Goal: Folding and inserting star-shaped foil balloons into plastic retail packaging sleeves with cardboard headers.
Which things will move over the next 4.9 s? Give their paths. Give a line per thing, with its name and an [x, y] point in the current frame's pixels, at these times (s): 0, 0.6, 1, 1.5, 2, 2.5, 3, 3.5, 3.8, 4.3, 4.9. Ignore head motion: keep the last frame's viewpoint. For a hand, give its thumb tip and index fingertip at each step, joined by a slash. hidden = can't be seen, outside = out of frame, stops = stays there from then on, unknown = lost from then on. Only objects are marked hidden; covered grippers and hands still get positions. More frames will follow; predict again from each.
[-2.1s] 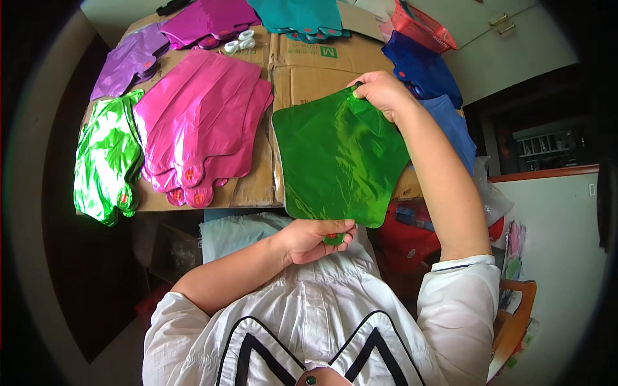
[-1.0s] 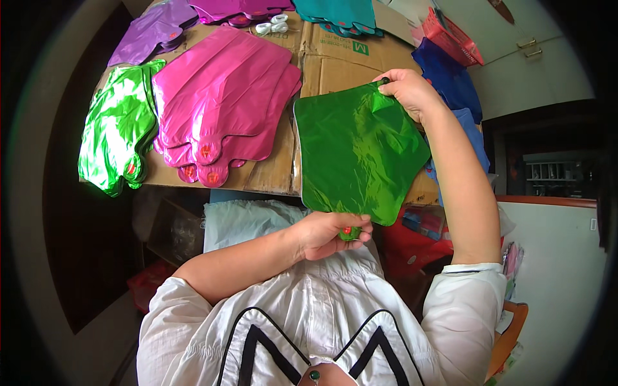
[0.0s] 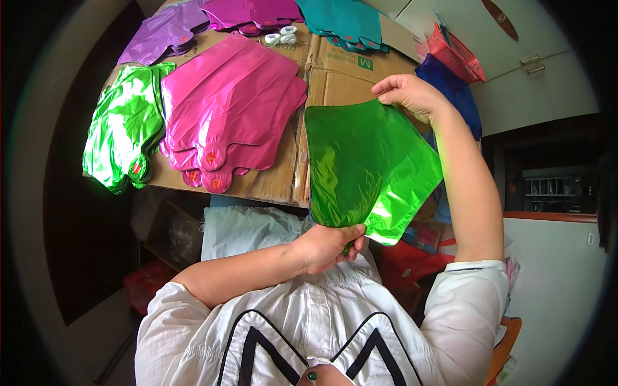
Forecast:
stack of star foil balloons with green top and pink underside: [370, 168] [356, 162] [354, 163] [366, 166] [369, 166] stops
left hand: [363, 225]/[363, 234] [359, 218]/[357, 228] [357, 214]/[355, 222] [358, 214]/[358, 221] [357, 216]/[355, 222] [358, 218]/[355, 222] [358, 218]/[355, 222] [317, 210]/[314, 215] [338, 162]/[350, 135] [331, 202]/[357, 133] [333, 200]/[360, 126]
right hand: [380, 99]/[374, 93] [319, 128]/[306, 121] [326, 128]/[319, 122] [376, 154]/[377, 150] [377, 147]/[379, 143] [375, 147]/[379, 144] [374, 148]/[374, 144] [373, 149]/[370, 143] [372, 150]/[370, 144] [407, 208]/[423, 211] [398, 160]/[396, 160]

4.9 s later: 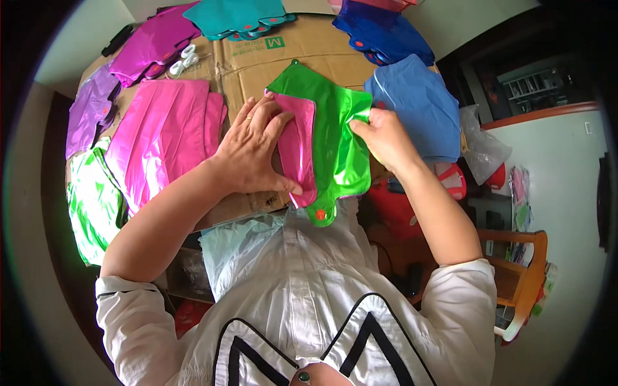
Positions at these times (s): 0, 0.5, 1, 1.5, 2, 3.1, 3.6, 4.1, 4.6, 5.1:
stack of star foil balloons with green top and pink underside: [322, 142] [317, 127] [317, 126] [315, 125] [315, 126] [297, 125] [297, 124] [299, 129] [300, 125] [304, 124]
left hand: [295, 191]/[290, 110] [297, 181]/[282, 99] [294, 177]/[284, 98] [293, 179]/[283, 100] [295, 178]/[281, 100] [297, 174]/[277, 90] [295, 177]/[289, 102] [297, 179]/[287, 104] [298, 180]/[281, 84] [295, 179]/[275, 84]
right hand: [349, 122]/[348, 122] [355, 155]/[354, 137] [346, 126]/[347, 120] [339, 127]/[338, 119] [347, 141]/[346, 128] [289, 131]/[293, 118] [296, 126]/[293, 117] [291, 138]/[291, 91] [318, 162]/[332, 103] [316, 138]/[335, 76]

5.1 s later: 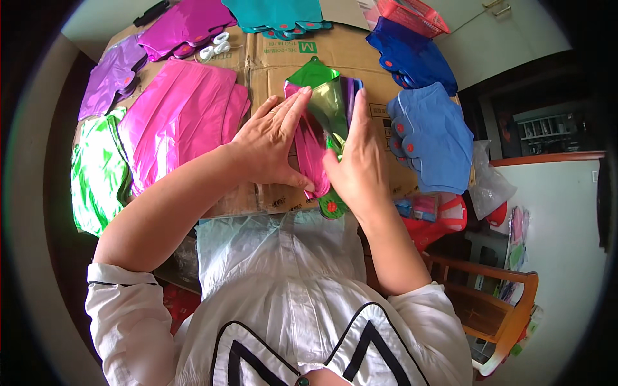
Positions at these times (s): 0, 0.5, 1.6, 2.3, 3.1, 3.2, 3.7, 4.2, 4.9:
stack of star foil balloons with green top and pink underside: [325, 133] [337, 135] [336, 137] [321, 141] [312, 170] [311, 172] [315, 177] [318, 169] [319, 159]
left hand: [306, 186]/[305, 88] [307, 187]/[311, 106] [310, 184]/[315, 103] [332, 198]/[340, 210] [294, 235]/[308, 254] [291, 238]/[303, 258] [292, 237]/[316, 234] [327, 229]/[331, 235] [325, 217]/[329, 225]
right hand: [334, 149]/[366, 92] [381, 135]/[389, 113] [350, 151]/[349, 137] [352, 150]/[342, 127] [361, 140]/[382, 151] [367, 138]/[375, 154] [363, 146]/[359, 144] [364, 142]/[360, 140] [329, 93]/[326, 87]

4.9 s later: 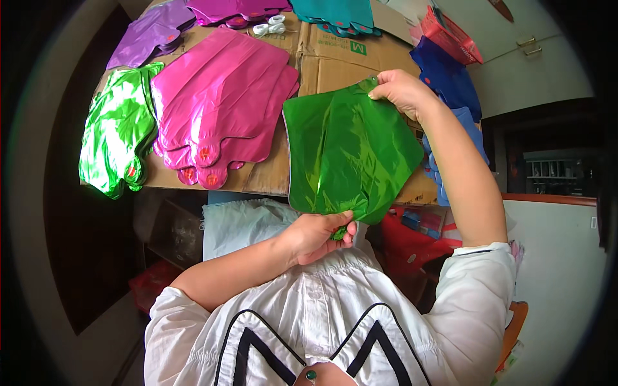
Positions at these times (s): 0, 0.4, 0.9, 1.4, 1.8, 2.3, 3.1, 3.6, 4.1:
stack of star foil balloons with green top and pink underside: [351, 154] [358, 157] [368, 161] [352, 156] [353, 158] [353, 141] [359, 155] stops
left hand: [349, 211]/[352, 220] [361, 212]/[358, 231] [363, 220]/[357, 239] [349, 208]/[354, 214] [349, 205]/[353, 216] [348, 204]/[352, 210] [346, 208]/[349, 210] [345, 216]/[348, 215] [335, 237]/[335, 247]
right hand: [370, 94]/[367, 88] [347, 112]/[325, 84] [346, 120]/[333, 113] [333, 114]/[314, 100] [326, 129]/[292, 106] [326, 187]/[318, 181] [364, 140]/[359, 132] [366, 145]/[366, 137] [362, 143]/[365, 138]

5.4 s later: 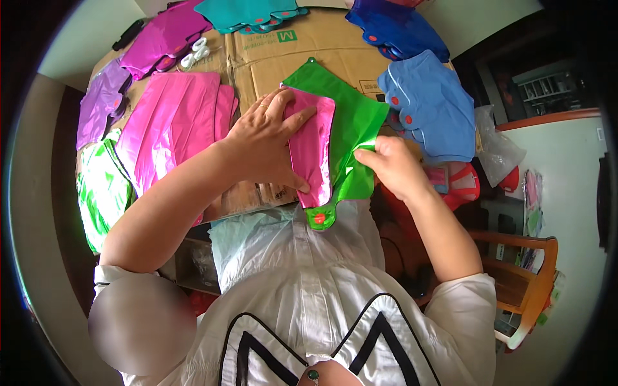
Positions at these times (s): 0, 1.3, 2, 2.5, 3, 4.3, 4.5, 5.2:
stack of star foil balloons with green top and pink underside: [331, 145] [336, 132] [317, 122] [316, 123] [315, 123] [335, 133] [321, 131] [314, 127]
right hand: [358, 152]/[357, 155] [365, 128]/[376, 130] [324, 159]/[321, 132] [323, 157]/[313, 127] [316, 162]/[311, 131] [366, 124]/[376, 109] [339, 112]/[344, 110] [306, 139]/[301, 121]

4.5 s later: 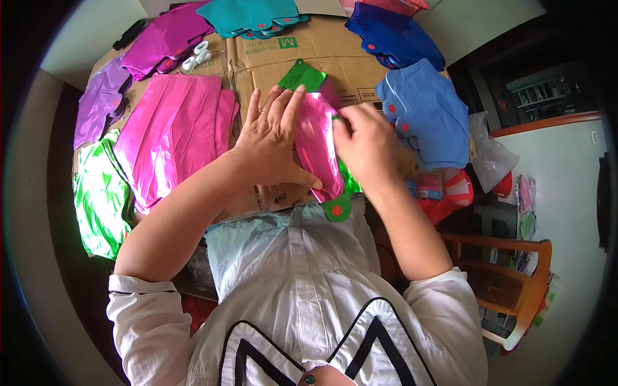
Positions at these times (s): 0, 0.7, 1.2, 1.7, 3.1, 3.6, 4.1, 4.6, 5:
left hand: [316, 182]/[298, 88] [306, 178]/[297, 92] [315, 184]/[311, 107] [316, 188]/[310, 111] unknown
right hand: [339, 119]/[344, 117] [306, 144]/[301, 127] [324, 133]/[313, 120] [320, 176]/[328, 131] [373, 165]/[367, 155] [325, 124]/[330, 130] [341, 133]/[336, 137] [340, 195]/[333, 194] [329, 205]/[326, 199]

